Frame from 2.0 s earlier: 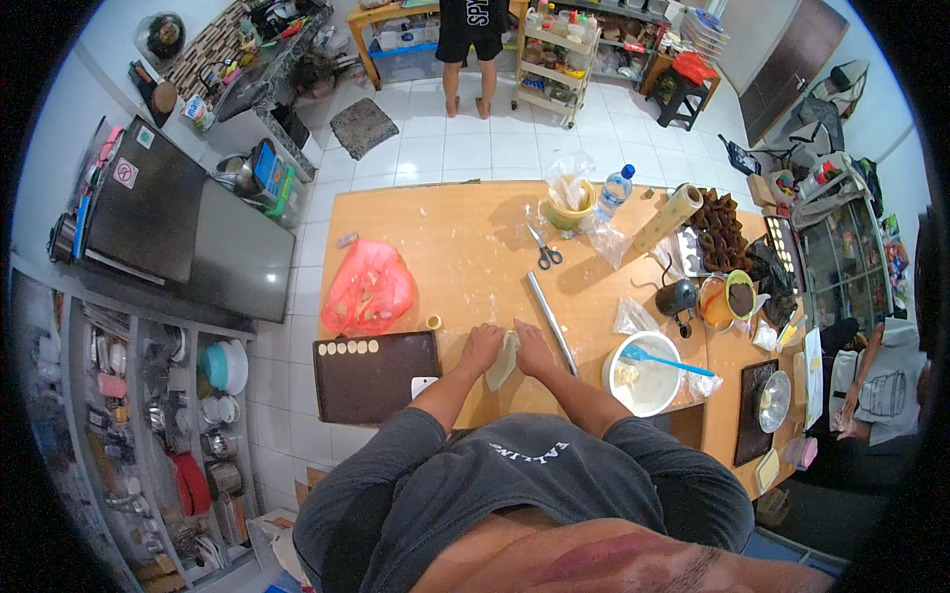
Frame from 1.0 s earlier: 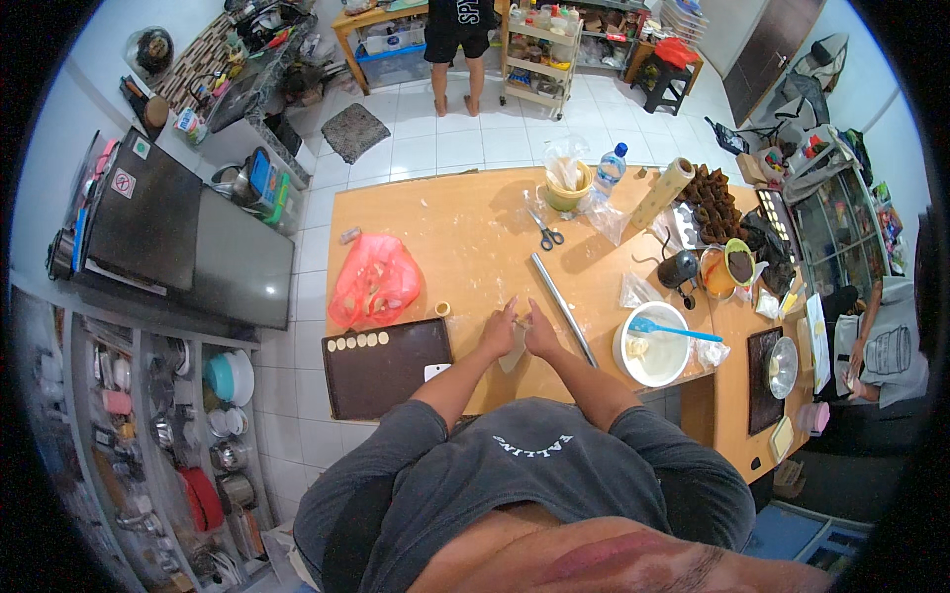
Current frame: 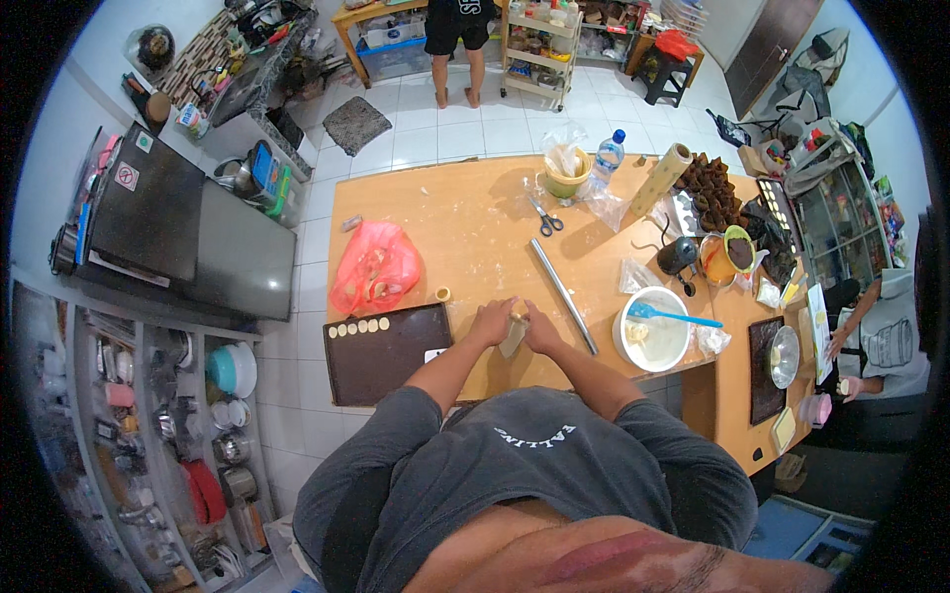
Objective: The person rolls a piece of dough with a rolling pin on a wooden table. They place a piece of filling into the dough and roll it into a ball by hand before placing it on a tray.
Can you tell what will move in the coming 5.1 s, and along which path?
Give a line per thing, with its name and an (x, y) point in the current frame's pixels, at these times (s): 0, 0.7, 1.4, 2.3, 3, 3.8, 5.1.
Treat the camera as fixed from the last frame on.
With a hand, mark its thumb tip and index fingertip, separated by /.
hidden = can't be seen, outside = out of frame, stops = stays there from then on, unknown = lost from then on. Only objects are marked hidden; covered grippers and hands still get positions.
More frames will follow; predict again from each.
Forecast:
pale piece of dough: (514, 334) (512, 343) (507, 352) (506, 360) (520, 342) (546, 340) (576, 328)
left hand: (508, 322)/(516, 296) (505, 331)/(513, 322) (500, 356)/(501, 347) (501, 367)/(501, 358) (511, 347)/(513, 341) (536, 347)/(523, 332) (556, 324)/(549, 312)
right hand: (519, 329)/(527, 299) (527, 338)/(531, 312) (516, 357)/(513, 348) (506, 370)/(503, 360) (528, 344)/(525, 342) (558, 345)/(555, 333) (575, 346)/(577, 316)

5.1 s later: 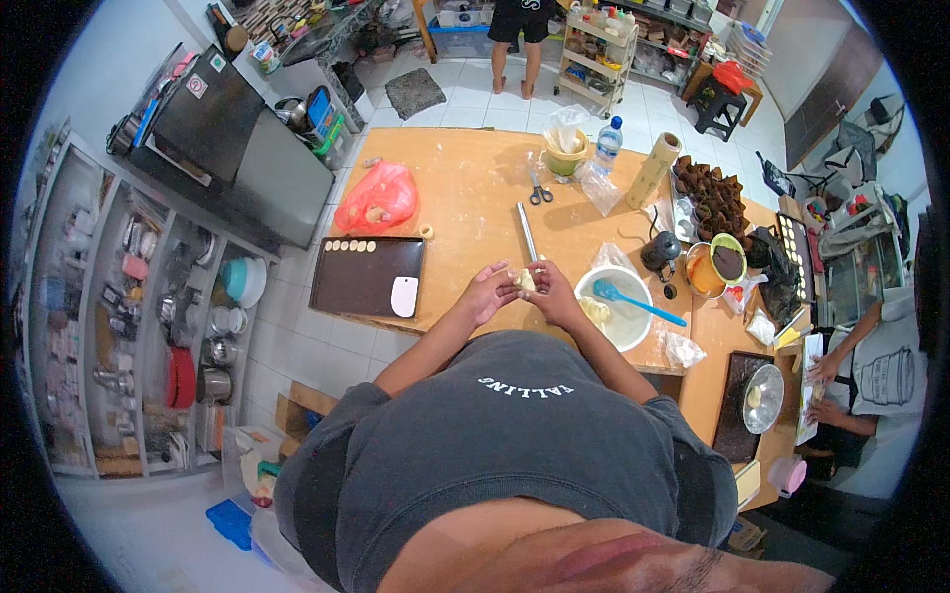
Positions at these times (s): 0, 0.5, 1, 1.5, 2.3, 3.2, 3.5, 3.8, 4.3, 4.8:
pale piece of dough: (525, 280) (523, 282) (525, 271) (517, 269) (524, 259) (525, 262) (526, 260) (530, 258) (531, 258) (524, 264)
right hand: (518, 295)/(528, 268) (521, 292)/(530, 258) (526, 276)/(531, 252) (523, 272)/(528, 253) (527, 261)/(532, 246) (523, 265)/(525, 250) (524, 261)/(523, 253) (525, 259)/(528, 251) (528, 258)/(531, 252) (529, 263)/(529, 261)

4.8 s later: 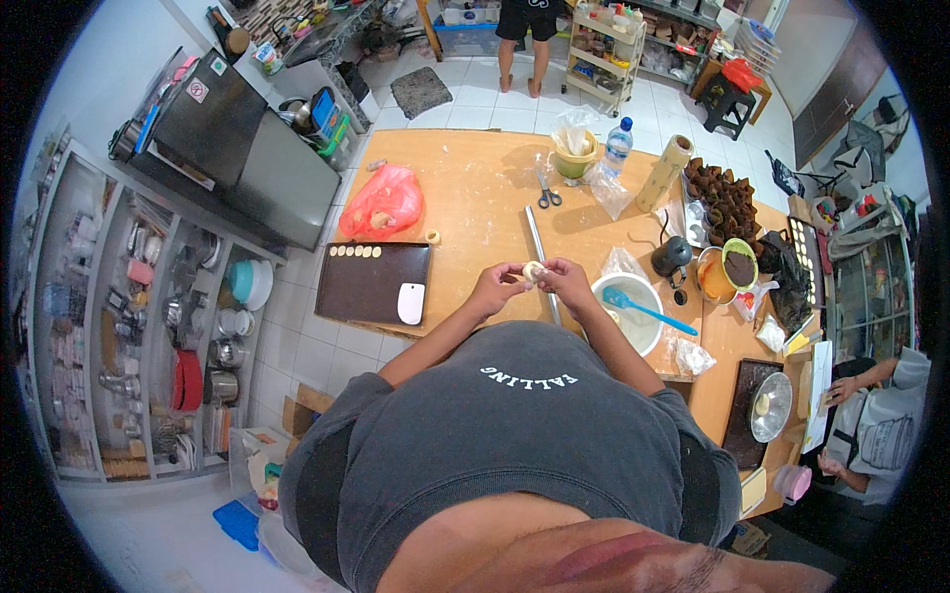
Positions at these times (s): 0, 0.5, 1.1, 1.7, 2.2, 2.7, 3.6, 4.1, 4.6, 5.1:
pale piece of dough: (533, 271) (530, 270) (531, 275) (529, 278) (530, 278) (531, 276) (532, 269) (526, 279) (512, 280) (508, 288)
left hand: (528, 286)/(527, 270) (519, 279)/(522, 271) (521, 277)/(531, 277) (520, 279)/(523, 276) (525, 287)/(524, 280) (520, 286)/(521, 277) (520, 276)/(519, 270) (509, 299)/(513, 287) (469, 316)/(471, 306) (426, 318)/(431, 310)
right hand: (538, 271)/(537, 268) (535, 277)/(535, 272) (538, 280)/(536, 271) (536, 282)/(532, 273) (537, 281)/(534, 277) (536, 278)/(535, 271) (537, 277)/(532, 263) (532, 286)/(528, 272) (514, 285)/(513, 275) (505, 299)/(510, 276)

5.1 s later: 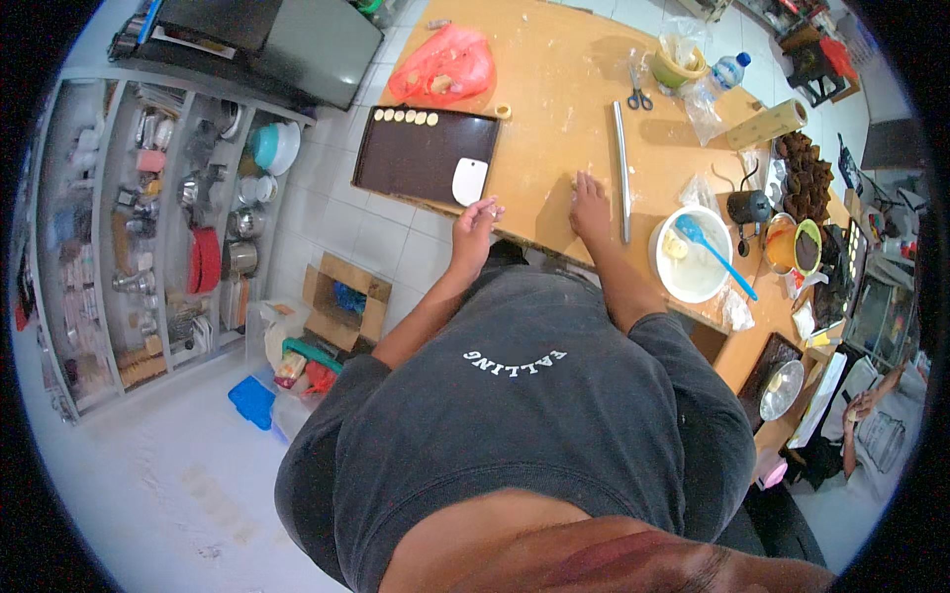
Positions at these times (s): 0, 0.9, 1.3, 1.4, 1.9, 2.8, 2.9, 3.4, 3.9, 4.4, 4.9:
pale piece of dough: (576, 185) hidden hidden hidden hidden (563, 191) (563, 190) (566, 125) (570, 110) (575, 96) (571, 110)
left hand: (490, 209)/(495, 199) (446, 189)/(453, 184) (467, 187)/(475, 182) (461, 189)/(466, 186) (453, 203)/(458, 198) (464, 190)/(471, 188) (466, 192)/(473, 189) (463, 196)/(467, 194) (462, 207)/(464, 206) (469, 198)/(472, 194) (526, 165)/(529, 147)
right hand: (570, 196)/(579, 172) (539, 176)/(564, 155) (536, 184)/(558, 162) (541, 172)/(559, 150) (551, 119)/(569, 101) (529, 210)/(553, 188) (530, 208)/(552, 185) (537, 120)/(553, 101) (553, 41)/(568, 29) (542, 107)/(559, 85) (557, 125)/(561, 101)

